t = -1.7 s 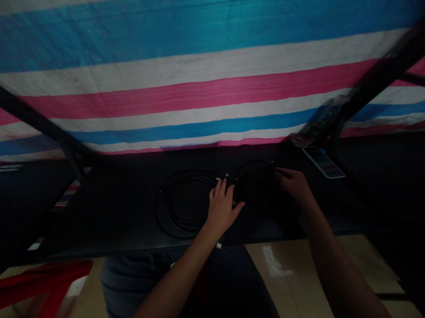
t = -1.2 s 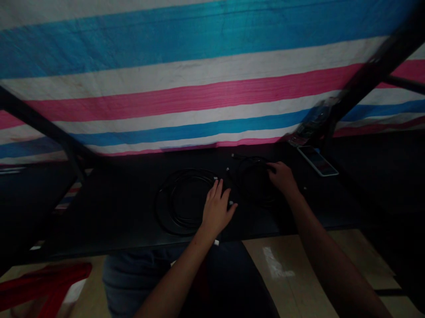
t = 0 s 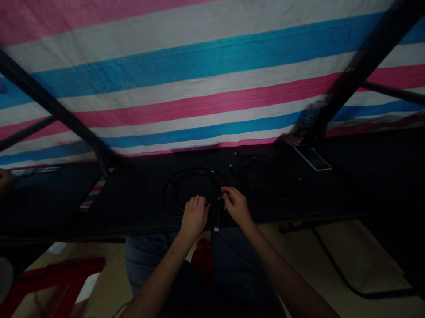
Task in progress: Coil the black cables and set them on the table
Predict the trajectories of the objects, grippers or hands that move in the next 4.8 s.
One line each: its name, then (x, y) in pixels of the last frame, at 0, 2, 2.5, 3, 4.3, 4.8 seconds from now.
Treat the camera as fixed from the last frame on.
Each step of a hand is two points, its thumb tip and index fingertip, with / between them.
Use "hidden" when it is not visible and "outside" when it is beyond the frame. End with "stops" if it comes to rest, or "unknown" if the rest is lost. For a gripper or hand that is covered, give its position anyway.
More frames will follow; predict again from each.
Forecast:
black cable: (193, 198) (205, 251) (197, 227) (153, 224) (223, 247) (224, 245)
right hand: (224, 194)/(218, 189) (202, 275)/(185, 263) (244, 210)/(233, 204) (282, 191)/(271, 189) unknown

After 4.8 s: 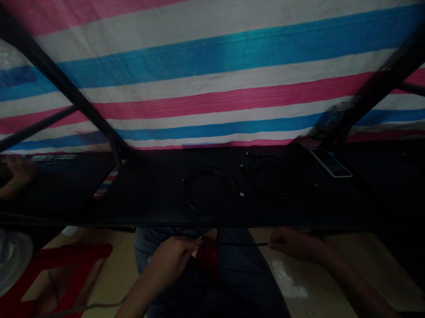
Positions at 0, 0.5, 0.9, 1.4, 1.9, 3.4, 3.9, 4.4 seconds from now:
black cable: (232, 244) (232, 245) (228, 255) (226, 257) (226, 248) (223, 250) (224, 259) (224, 257)
left hand: (196, 247)/(209, 249) (206, 249)/(220, 250) (218, 260)/(229, 263) (218, 260)/(228, 266) (214, 250)/(222, 252) (203, 251)/(213, 250) (207, 264)/(218, 259) (210, 263)/(219, 257)

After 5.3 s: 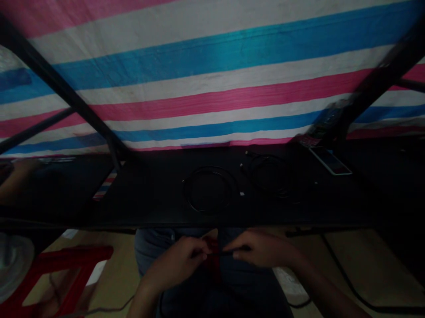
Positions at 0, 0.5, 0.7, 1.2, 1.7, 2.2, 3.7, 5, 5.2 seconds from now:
black cable: (221, 254) (223, 251) (222, 254) (221, 246) (222, 258) (226, 263) (226, 256) stops
left hand: (205, 257)/(212, 257) (202, 255)/(211, 255) (208, 257)/(216, 259) (201, 252)/(206, 259) (207, 262)/(214, 262) (217, 270)/(225, 271) (217, 264)/(224, 262) (215, 258)/(217, 264) (213, 262)/(217, 264)
right hand: (236, 258)/(220, 256) (247, 250)/(241, 257) (231, 264)/(219, 267) (244, 250)/(239, 259) (242, 256)/(233, 264) (237, 264)/(232, 275) (239, 257)/(224, 263) (237, 259)/(233, 269) (241, 258)/(238, 271)

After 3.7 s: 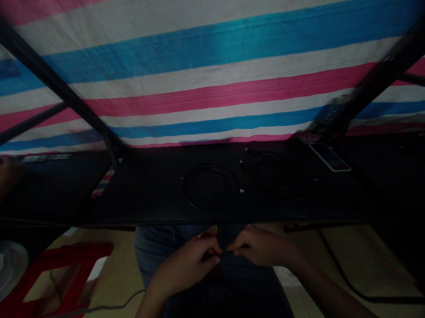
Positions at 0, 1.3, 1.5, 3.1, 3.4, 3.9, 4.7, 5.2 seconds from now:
black cable: (226, 253) (225, 254) (225, 254) (199, 190) (198, 219) (200, 250) (220, 258) (204, 244)
right hand: (238, 254)/(224, 260) (236, 256)/(233, 265) (240, 254)/(238, 267) (232, 245)/(238, 263) (216, 253)/(216, 267) (234, 219)/(231, 231) (226, 261)/(239, 279) (223, 261)/(211, 270)

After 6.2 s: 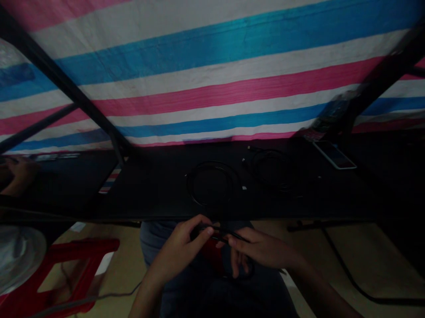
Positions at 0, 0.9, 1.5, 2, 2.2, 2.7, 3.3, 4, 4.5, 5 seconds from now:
black cable: (221, 246) (213, 232) (214, 233) (213, 235) (213, 235) (210, 232) (189, 211) (229, 219) (271, 274) (261, 279)
left hand: (213, 227)/(217, 230) (179, 202)/(180, 221) (187, 208)/(197, 228) (189, 211)/(195, 224) (189, 212)/(194, 223) (177, 212)/(177, 237) (125, 207)/(145, 234) (197, 208)/(189, 231) (222, 223)/(217, 239) (243, 254)/(242, 251)
right hand: (224, 238)/(219, 258) (226, 230)/(222, 247) (230, 212)/(229, 229) (229, 215)/(228, 231) (228, 215)/(227, 232) (226, 218)/(224, 231) (227, 231)/(222, 241) unknown

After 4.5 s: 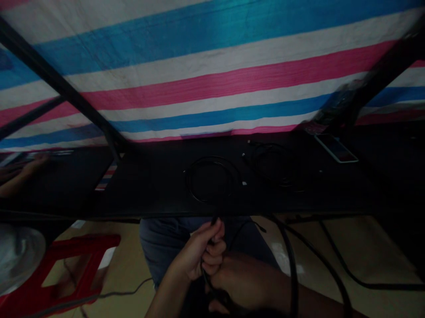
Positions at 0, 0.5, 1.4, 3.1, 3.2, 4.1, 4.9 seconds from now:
black cable: (272, 269) (262, 274) (227, 234) (226, 265) (228, 265) (238, 233) (220, 173)
left hand: (222, 220)/(217, 236) (244, 251)/(242, 248) (204, 209)/(198, 215) (235, 235)/(232, 243) (233, 241)/(232, 238) (222, 205)/(217, 195) (210, 159)/(207, 167)
right hand: (210, 316)/(211, 298) (236, 244)/(234, 251) (264, 219)/(271, 234) (244, 249)/(240, 253) unknown

